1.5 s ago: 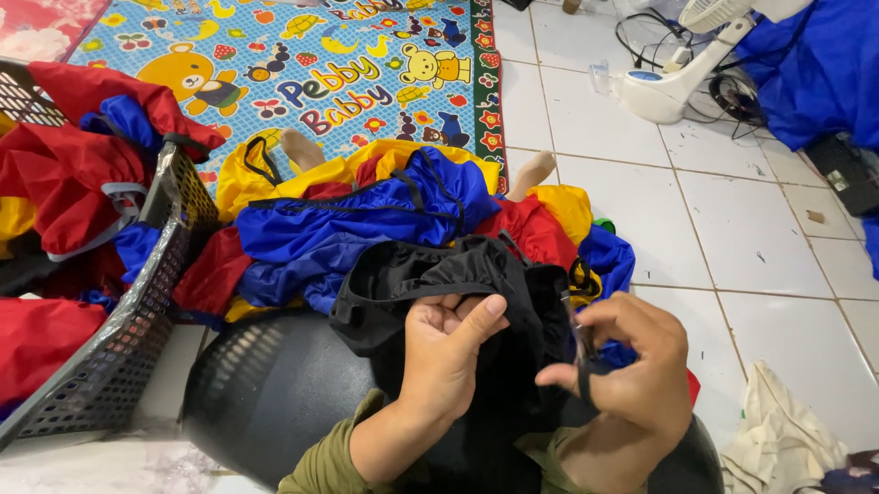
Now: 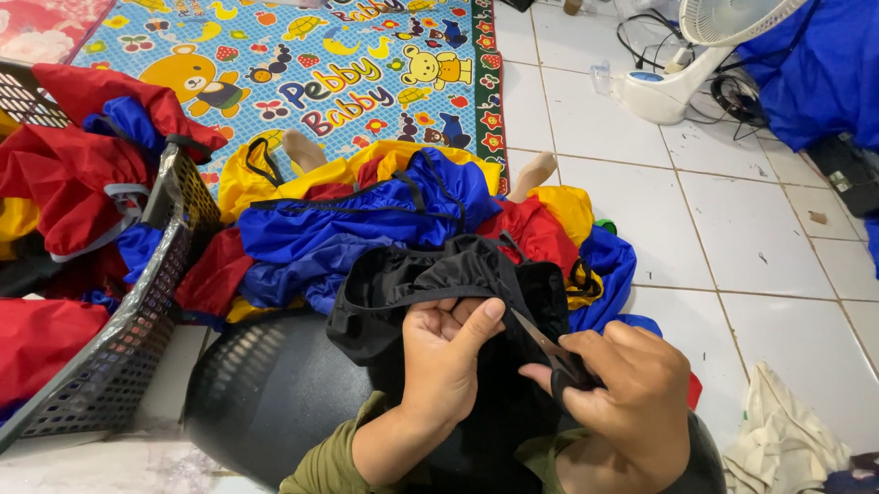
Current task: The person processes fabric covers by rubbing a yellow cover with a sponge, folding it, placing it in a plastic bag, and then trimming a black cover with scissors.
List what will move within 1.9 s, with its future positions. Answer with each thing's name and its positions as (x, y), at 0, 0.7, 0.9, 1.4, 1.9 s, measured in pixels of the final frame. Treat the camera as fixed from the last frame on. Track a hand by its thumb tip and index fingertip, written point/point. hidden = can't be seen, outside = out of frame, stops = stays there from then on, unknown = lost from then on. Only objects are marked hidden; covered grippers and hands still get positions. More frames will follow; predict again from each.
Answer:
black-handled scissors: (556, 357) (558, 353) (559, 353) (557, 351) (567, 334)
right hand: (519, 366)/(569, 357) (518, 384)/(570, 343) (516, 382)/(567, 340) (518, 371)/(566, 350) (521, 365)/(557, 324)

